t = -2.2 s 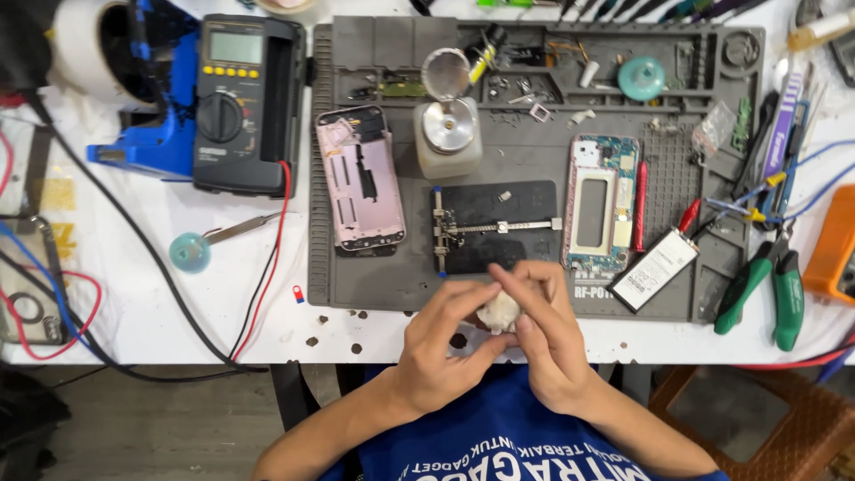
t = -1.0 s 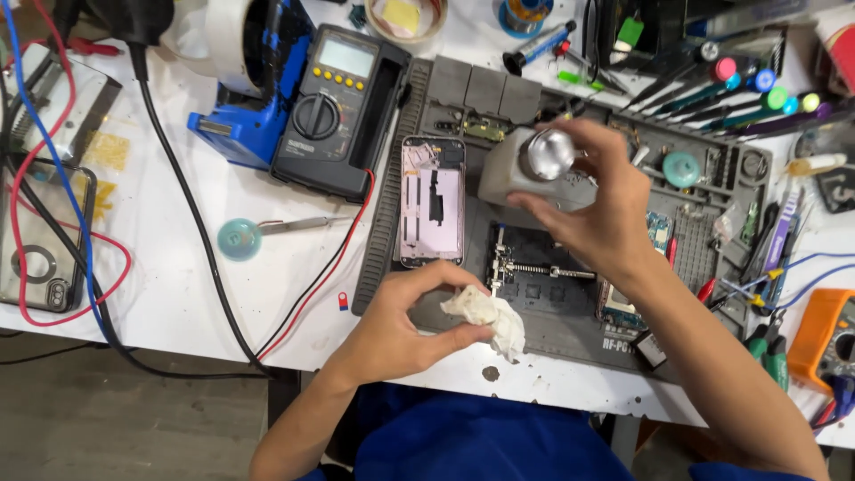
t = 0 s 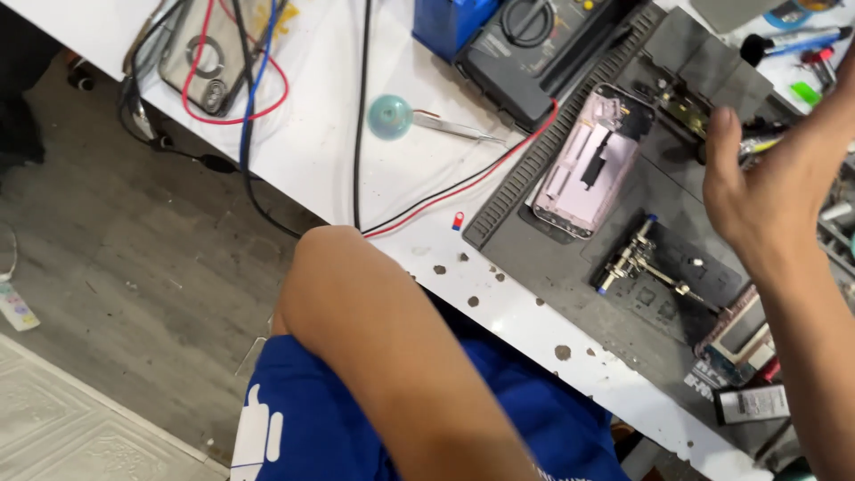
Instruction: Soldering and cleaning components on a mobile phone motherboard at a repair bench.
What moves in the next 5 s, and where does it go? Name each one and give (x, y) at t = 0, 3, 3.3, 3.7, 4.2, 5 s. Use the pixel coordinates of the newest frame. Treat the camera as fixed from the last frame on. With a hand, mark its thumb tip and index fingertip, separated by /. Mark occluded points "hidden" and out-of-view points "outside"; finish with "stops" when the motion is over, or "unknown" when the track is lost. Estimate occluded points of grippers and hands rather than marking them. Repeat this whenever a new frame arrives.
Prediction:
left hand: (609, 340)/(657, 309) (560, 355)/(576, 355) (575, 364)/(579, 340) (561, 354)/(559, 333) (715, 305)/(771, 345) (696, 330)/(696, 301)

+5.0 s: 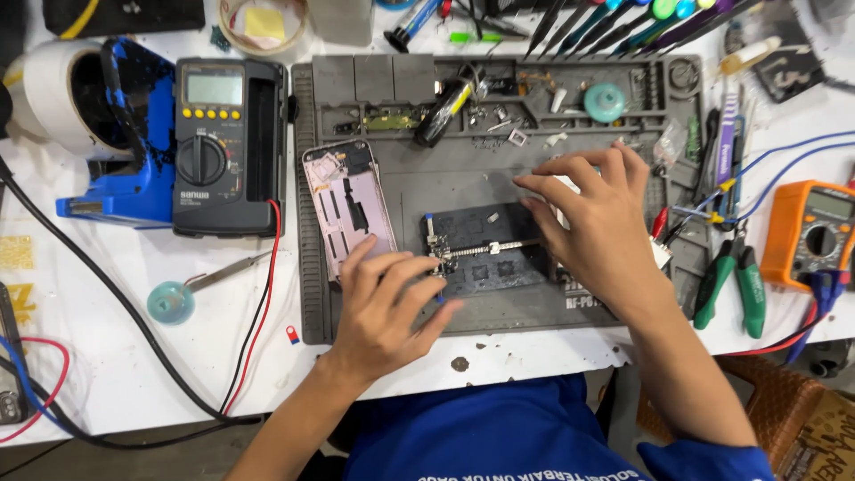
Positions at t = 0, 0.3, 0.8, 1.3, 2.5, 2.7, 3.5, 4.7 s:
teal solder wick spool with pink label: (605, 102) (605, 102) (605, 102) (605, 102) (593, 165) (599, 212) (518, 309) (472, 256)
left hand: (466, 299)/(442, 283) (484, 306)/(464, 270) (480, 291)/(461, 271) (470, 287)/(460, 280) (463, 292)/(465, 286) (508, 308)/(500, 276) (528, 278)/(537, 281) (478, 256)/(479, 256)
right hand: (525, 197)/(518, 179) (571, 203)/(569, 190) outside (764, 104)/(756, 65) (607, 164)/(603, 145) (613, 213)/(621, 194) (560, 282)/(557, 267) (513, 231)/(517, 243)

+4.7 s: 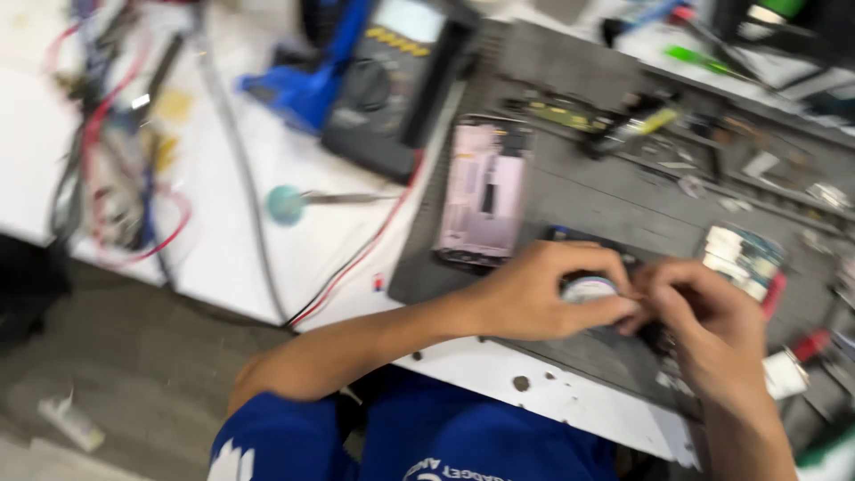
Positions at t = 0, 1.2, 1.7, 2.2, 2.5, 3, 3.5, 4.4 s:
teal solder wick spool with pink label: (588, 289) outside stops
teal solder wick spool: (285, 203) (285, 203) (285, 203) (290, 205) (439, 286) (563, 358) (596, 350) (606, 350)
left hand: (627, 305)/(624, 303) (393, 302)/(410, 238) (301, 228)/(267, 148) (308, 226)/(286, 183) (466, 316)/(440, 259) (596, 391)/(575, 346) (616, 386)/(639, 330) (617, 362)/(636, 335)
right hand: (654, 286)/(649, 299) outside unknown

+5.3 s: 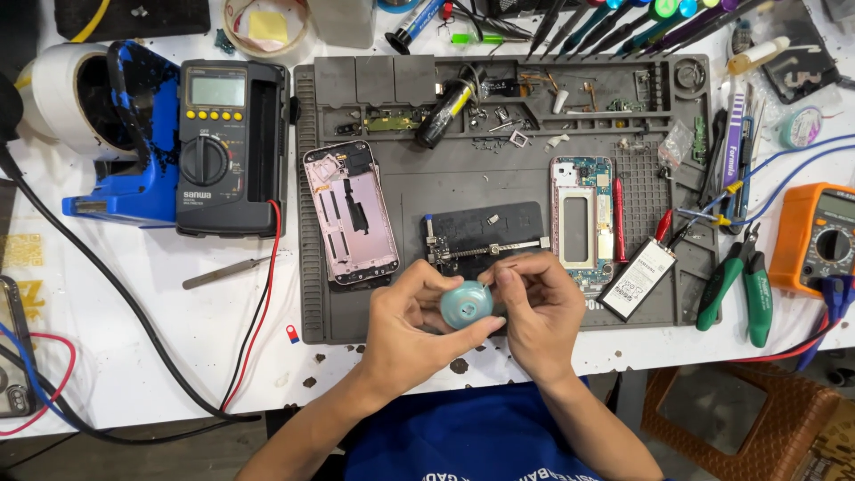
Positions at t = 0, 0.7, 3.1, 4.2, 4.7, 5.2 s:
teal solder wick spool: (465, 305) (465, 303) (423, 317) hidden (447, 322) (429, 314)
left hand: (497, 328)/(459, 296) (486, 323)/(471, 286) (418, 289)/(422, 288) unknown
right hand: (505, 269)/(503, 279) (504, 266)/(500, 271) (500, 297)/(504, 303) (502, 307)/(501, 299) (511, 304)/(491, 295) (488, 292)/(484, 287)

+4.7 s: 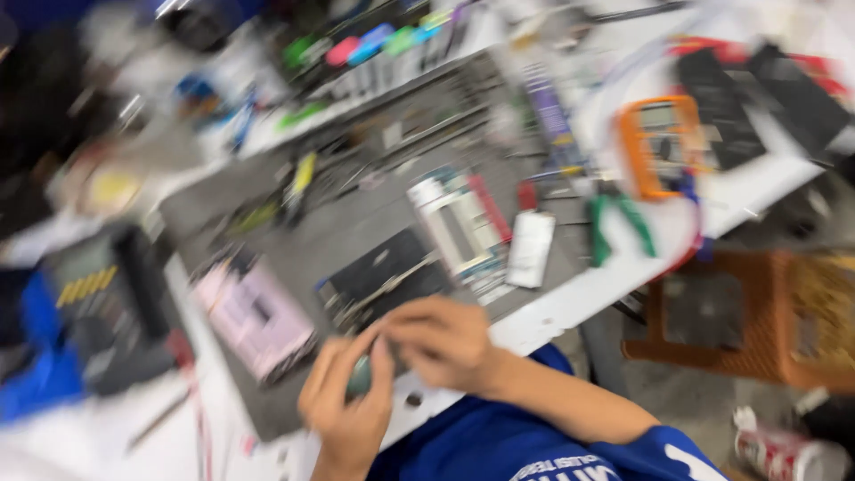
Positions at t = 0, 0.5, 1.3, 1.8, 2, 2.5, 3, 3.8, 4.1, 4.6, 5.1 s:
teal solder wick spool: (358, 375) (345, 374) (351, 385) (336, 375) (335, 372) (343, 387) (343, 391) (339, 404) (335, 398) (329, 388) (322, 389)
left hand: (376, 341)/(379, 329) (369, 340)/(372, 336) (368, 350)/(364, 343) (357, 349)/(355, 335) (353, 350)/(352, 347) (362, 354)/(358, 363) (369, 358)/(366, 358) (345, 370)/(339, 378) (337, 378)/(333, 393) (352, 376)/(340, 384) (349, 363)/(351, 364)
right hand: (410, 332)/(388, 333) (390, 330)/(387, 326) (380, 347)/(382, 337) (377, 348)/(386, 338) (381, 352)/(396, 347) (384, 350)/(396, 344) (381, 348)/(385, 343) (375, 371)/(380, 359) (369, 379)/(372, 369) (359, 361)/(357, 356) (367, 354)/(374, 354)

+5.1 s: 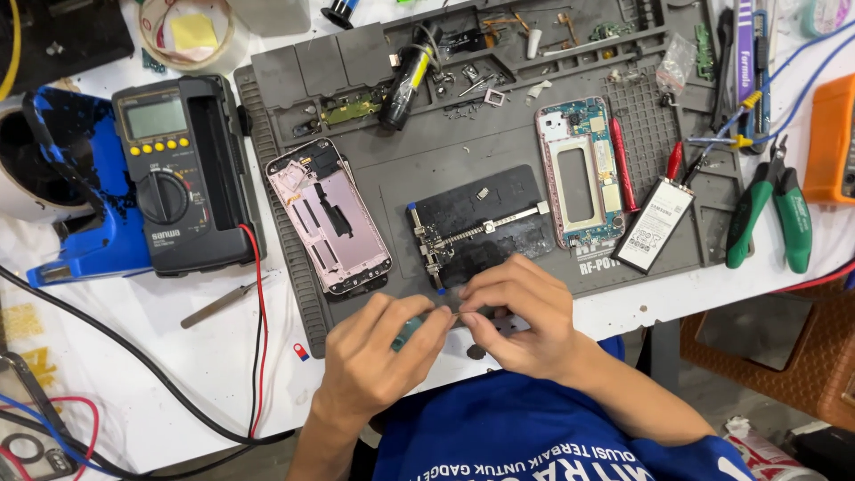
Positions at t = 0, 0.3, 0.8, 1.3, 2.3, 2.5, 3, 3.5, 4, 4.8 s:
teal solder wick spool: (407, 333) (415, 334) hidden hidden (385, 296) (386, 282) (388, 278) (390, 276) (391, 273) (391, 269)
left hand: (444, 313)/(444, 314) (443, 317)/(444, 324) (433, 313)/(440, 308) (442, 305)/(447, 290) (418, 252)/(427, 256) (416, 246)/(416, 249) (421, 244)/(416, 245) (422, 245)/(421, 243) (428, 248)/(426, 240) (419, 240)/(413, 246)
right hand: (464, 308)/(468, 309) (460, 309)/(464, 310) (457, 296)/(465, 304) (493, 285)/(486, 275) (480, 184)/(474, 183) (507, 179)/(495, 189) (481, 183)/(491, 170) (481, 192)/(485, 182) (535, 160)/(521, 169) (489, 193)/(498, 185)

